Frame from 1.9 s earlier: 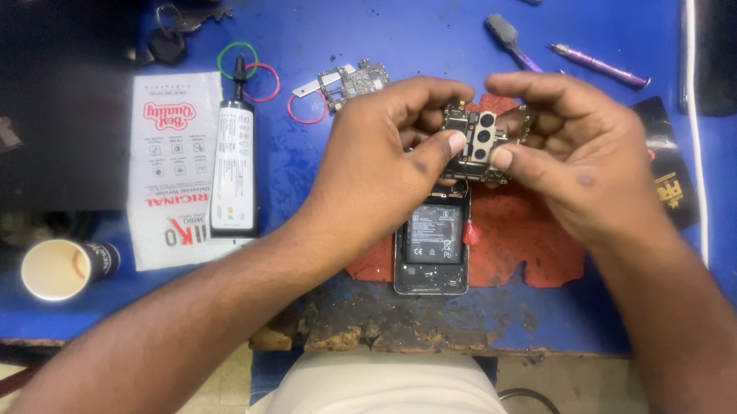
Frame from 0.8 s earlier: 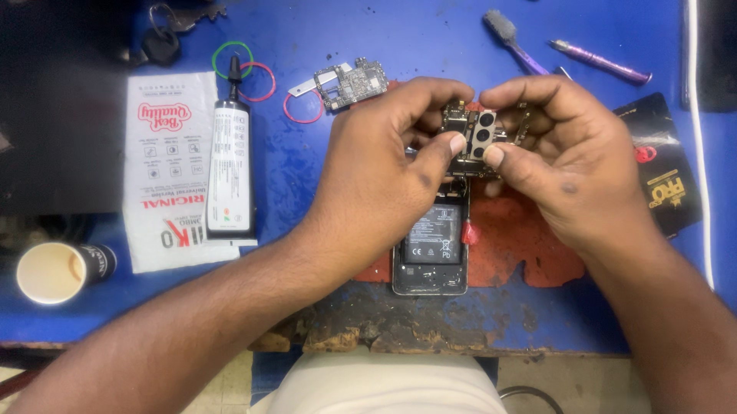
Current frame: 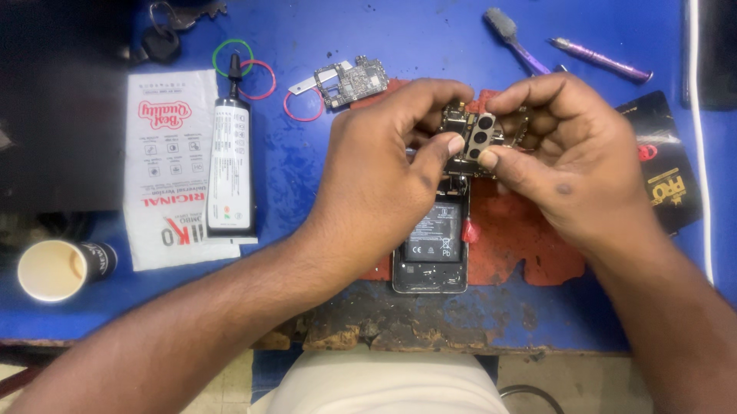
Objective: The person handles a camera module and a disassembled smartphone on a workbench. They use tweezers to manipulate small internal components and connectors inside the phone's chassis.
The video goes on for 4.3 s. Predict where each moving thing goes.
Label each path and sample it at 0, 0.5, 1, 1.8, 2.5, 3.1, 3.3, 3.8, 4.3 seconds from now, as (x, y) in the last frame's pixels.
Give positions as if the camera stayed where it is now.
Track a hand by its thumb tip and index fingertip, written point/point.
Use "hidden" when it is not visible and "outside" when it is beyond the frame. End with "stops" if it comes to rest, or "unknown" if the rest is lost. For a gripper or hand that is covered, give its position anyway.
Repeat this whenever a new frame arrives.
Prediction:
triple-lens camera module: (480, 137) (479, 140) (478, 146) (472, 144) (471, 146) (470, 141) (498, 126) (431, 154) (424, 154)
black phone motherboard: (481, 149) (479, 152) (475, 157) (462, 146) (460, 144) (452, 139) (425, 95) (402, 49) (408, 60)
left hand: (455, 140)/(466, 94) (456, 140)/(469, 102) (459, 146)/(480, 103) (453, 143)/(468, 107) (448, 137)/(459, 101) (446, 135)/(456, 94) (410, 85)/(411, 45) (370, 12)/(366, 35) (378, 30)/(375, 56)
right hand: (489, 152)/(498, 106) (488, 161)/(495, 110) (484, 160)/(492, 119) (467, 163)/(486, 108) (459, 147)/(482, 106) (460, 141)/(489, 106) (480, 143)/(501, 93) (439, 178)/(437, 132) (444, 177)/(442, 129)

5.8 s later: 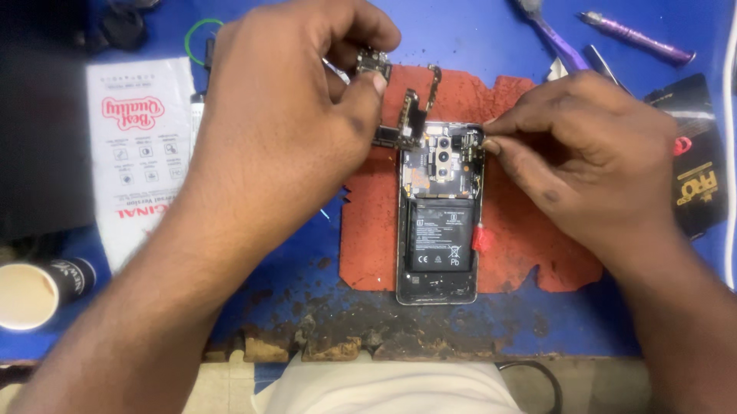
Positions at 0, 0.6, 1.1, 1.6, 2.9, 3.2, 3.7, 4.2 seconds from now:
triple-lens camera module: (443, 156) (443, 156) (443, 156) (443, 156) (481, 170) (529, 150) hidden hidden
black phone motherboard: (397, 113) (444, 118) (469, 123) (468, 109) (407, 54) (450, 96) (490, 134) (467, 140)
left hand: (369, 77)/(384, 37) (420, 94)/(434, 52) (453, 132)/(474, 46) (447, 148)/(476, 33) (409, 97)/(384, 3) (424, 128)/(456, 13) (470, 175)/(521, 82) (453, 118)/(461, 88)
right hand: (492, 141)/(504, 127) (505, 123)/(521, 88) (482, 166)/(517, 87) (499, 159)/(545, 69) (503, 155)/(494, 158) (557, 143)/(536, 137) (530, 110)/(528, 72) (509, 123)/(514, 93)

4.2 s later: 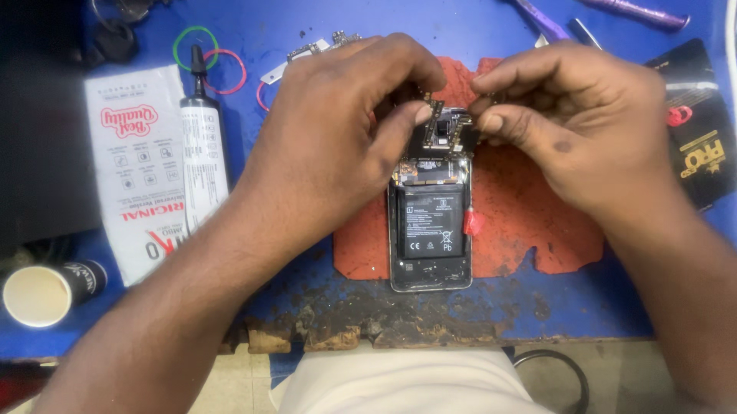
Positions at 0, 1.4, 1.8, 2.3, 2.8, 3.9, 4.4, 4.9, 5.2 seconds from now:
black phone motherboard: (444, 130) (435, 154) (438, 156) (434, 159) (434, 157) (426, 167) (426, 169) (432, 166) (434, 165)
metal tweezers: (588, 37) (588, 37) (588, 37) (605, 68) (643, 100) (513, 120) (513, 124) (524, 115) (525, 110)
left hand: (427, 109)/(430, 80) (412, 129)/(405, 119) (413, 143)/(415, 117) (413, 156)/(415, 129) (397, 156)/(420, 125) (385, 157)/(408, 138) (390, 157)/(410, 138) (380, 162)/(416, 132) (380, 162)/(415, 133)
right hand: (487, 111)/(489, 80) (479, 131)/(469, 107) (485, 137)/(477, 109) (606, 76)/(618, 56) (640, 47)/(649, 41) (504, 143)/(518, 127) (500, 146)/(515, 130) (513, 137)/(529, 115) (511, 130)/(529, 109)

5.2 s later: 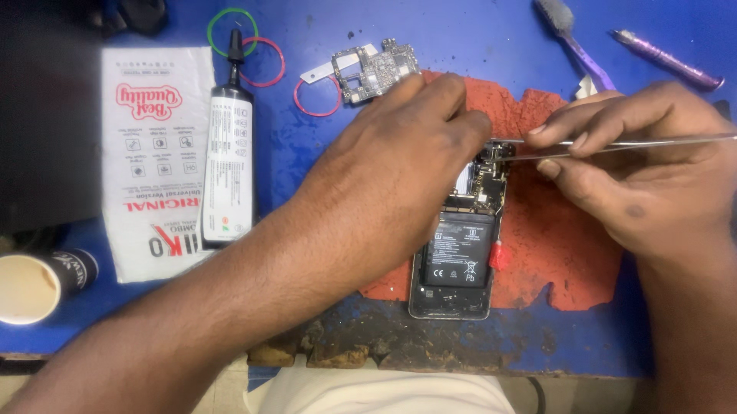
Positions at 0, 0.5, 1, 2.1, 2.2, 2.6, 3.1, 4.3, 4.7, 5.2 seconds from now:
black phone motherboard: (481, 182) (480, 183) (473, 184) (475, 170) (471, 167) (468, 165) (475, 172) (473, 182) stops
metal tweezers: (622, 146) (625, 145) (636, 136) (527, 219) (520, 221) (536, 207) (539, 153) (527, 202) (515, 191) (528, 198)
left hand: (421, 170)/(465, 143) (415, 170)/(457, 152) (433, 176)/(450, 130) (421, 180)/(448, 169) (431, 181)/(443, 175) (430, 184)/(441, 177) (437, 193)/(445, 184) (428, 196)/(442, 182) (427, 199)/(440, 182) (426, 205)/(440, 182)
right hand: (563, 154)/(591, 136) (565, 152)/(597, 134) (598, 146)/(645, 118) (521, 221)/(505, 185) (523, 224)/(505, 186) (524, 199)/(503, 169) (495, 168)/(511, 149) (516, 198)/(491, 156) (507, 188)/(489, 157) (504, 187)/(484, 155)

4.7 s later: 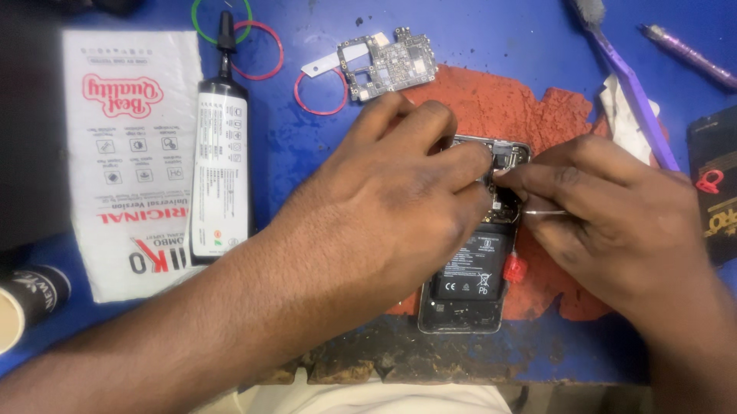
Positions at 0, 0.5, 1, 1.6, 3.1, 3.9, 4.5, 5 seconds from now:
black phone motherboard: (495, 198) (500, 198) (498, 198) (503, 199) (454, 233) (466, 244) (466, 248) (460, 253)
open smartphone chassis with battery: (473, 237) (473, 237) (473, 237) (473, 241) (480, 243) (489, 238) (484, 239) (479, 240)
metal tweezers: (546, 213) (562, 224) (550, 215) hidden (722, 129) (536, 284) (521, 287) (479, 294)
left hand: (447, 220)/(464, 200) (446, 226)/(463, 200) (449, 221)/(466, 196) (427, 200)/(468, 189) (424, 277)/(499, 181) (436, 255)/(473, 189) (443, 246)/(462, 198) (443, 254)/(462, 193)
right hand: (533, 203)/(518, 168) (531, 202)/(514, 165) (538, 207)/(515, 163) (655, 127)/(633, 127) (658, 119)/(632, 121) (505, 263)/(486, 225) (490, 259)/(474, 228) (496, 264)/(477, 235)

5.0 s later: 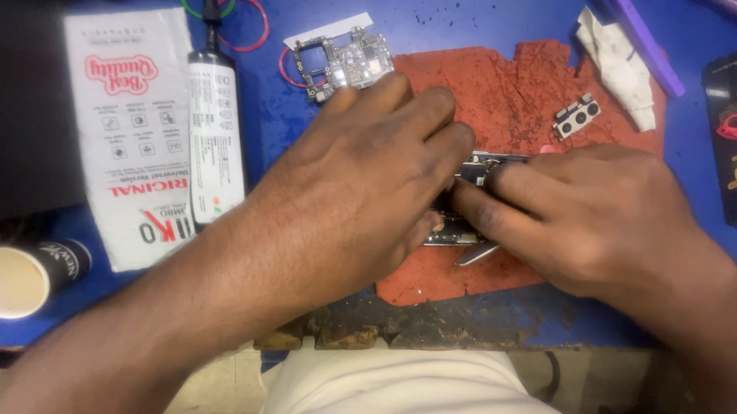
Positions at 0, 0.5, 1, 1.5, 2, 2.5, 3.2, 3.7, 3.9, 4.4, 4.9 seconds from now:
black phone motherboard: (454, 213) (463, 202) (464, 206) (460, 209) (461, 209) (465, 213) (464, 213) (462, 212) (464, 210) (459, 213) (472, 205)
open smartphone chassis with battery: (481, 204) (502, 198) (496, 203) (488, 203) (483, 203) (488, 206) (490, 206) (487, 205) (495, 205) (485, 206) (512, 201)
metal tweezers: (478, 254) (570, 217) (528, 249) (506, 250) (496, 252) (517, 254) (520, 253) (517, 249) (541, 243) (511, 251) (576, 218)
left hand: (435, 214)/(451, 149) (445, 177)/(455, 158) (432, 194)/(458, 148) (439, 185)/(453, 153) (432, 189)/(447, 166) (445, 189)/(458, 169) (443, 192)/(462, 161) (441, 189)/(460, 159) (435, 185)/(459, 159) (428, 190)/(464, 153) (444, 185)/(465, 158)
right hand: (494, 223)/(471, 193) (537, 161)/(515, 138) (514, 235)/(483, 185) (495, 223)/(478, 194) (499, 224)/(477, 193) (498, 226)/(478, 194) (506, 240)/(477, 198) (496, 234)/(474, 195) (503, 219)/(485, 184) (492, 234)/(468, 196) (532, 171)/(514, 147)

